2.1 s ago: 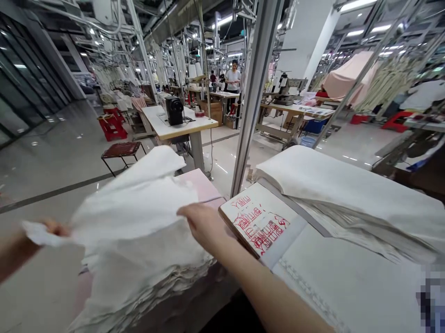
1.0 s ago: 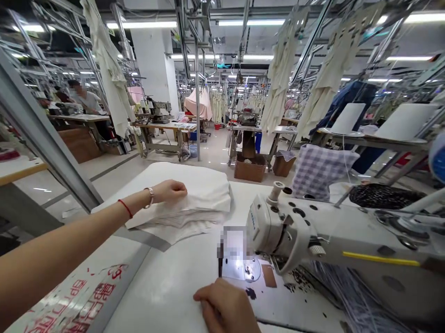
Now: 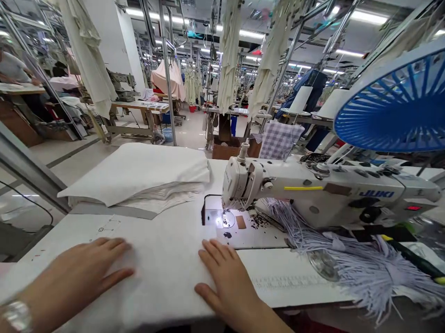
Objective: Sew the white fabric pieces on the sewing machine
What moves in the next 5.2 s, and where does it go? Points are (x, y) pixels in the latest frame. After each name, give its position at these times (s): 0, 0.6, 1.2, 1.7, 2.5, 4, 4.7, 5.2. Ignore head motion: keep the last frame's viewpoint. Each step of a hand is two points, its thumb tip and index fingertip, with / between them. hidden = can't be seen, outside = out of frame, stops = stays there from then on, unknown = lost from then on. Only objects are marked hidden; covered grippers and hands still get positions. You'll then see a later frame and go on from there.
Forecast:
white fabric piece: (156, 273) (202, 257) (198, 253) (199, 256) (195, 268) (206, 250) (201, 258) (199, 250)
right hand: (197, 287)/(198, 253) (227, 232)/(229, 232) (223, 230)/(219, 217) (222, 225)/(219, 222) (233, 237)/(226, 233) (229, 238)/(227, 225) (231, 220)/(232, 222) (230, 219)/(227, 218)

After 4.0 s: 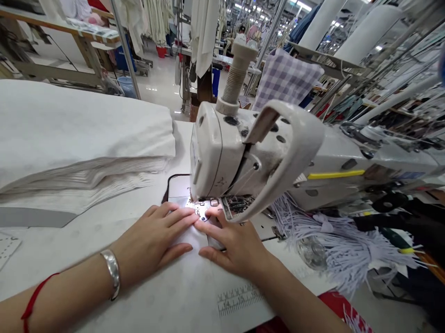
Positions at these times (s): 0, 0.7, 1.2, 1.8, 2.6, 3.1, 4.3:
white fabric piece: (153, 291) (147, 298) (148, 282) (142, 281) (129, 293) (123, 283) (110, 267)
left hand: (191, 243)/(198, 223) (187, 259)/(195, 223) (186, 252)/(196, 219) (183, 252)/(195, 225) (185, 259)/(199, 227) (184, 264)/(197, 225) (186, 294)/(197, 241)
right hand: (198, 250)/(197, 226) (203, 214)/(205, 216) (203, 213)/(199, 211) (189, 223)/(203, 237) (198, 228)/(203, 241) (199, 230)/(201, 242) (198, 238)/(202, 251)

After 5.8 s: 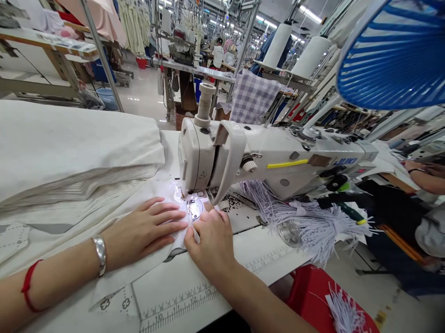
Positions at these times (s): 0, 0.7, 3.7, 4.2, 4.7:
white fabric piece: (115, 227) (117, 215) hidden hidden hidden
white fabric piece: (73, 143) (73, 143) (21, 184) (56, 243) (106, 327)
left hand: (174, 237)/(189, 226) (170, 216)/(183, 213) (46, 176)/(50, 172) unknown
right hand: (193, 228)/(195, 241) (191, 216)/(192, 225) unknown

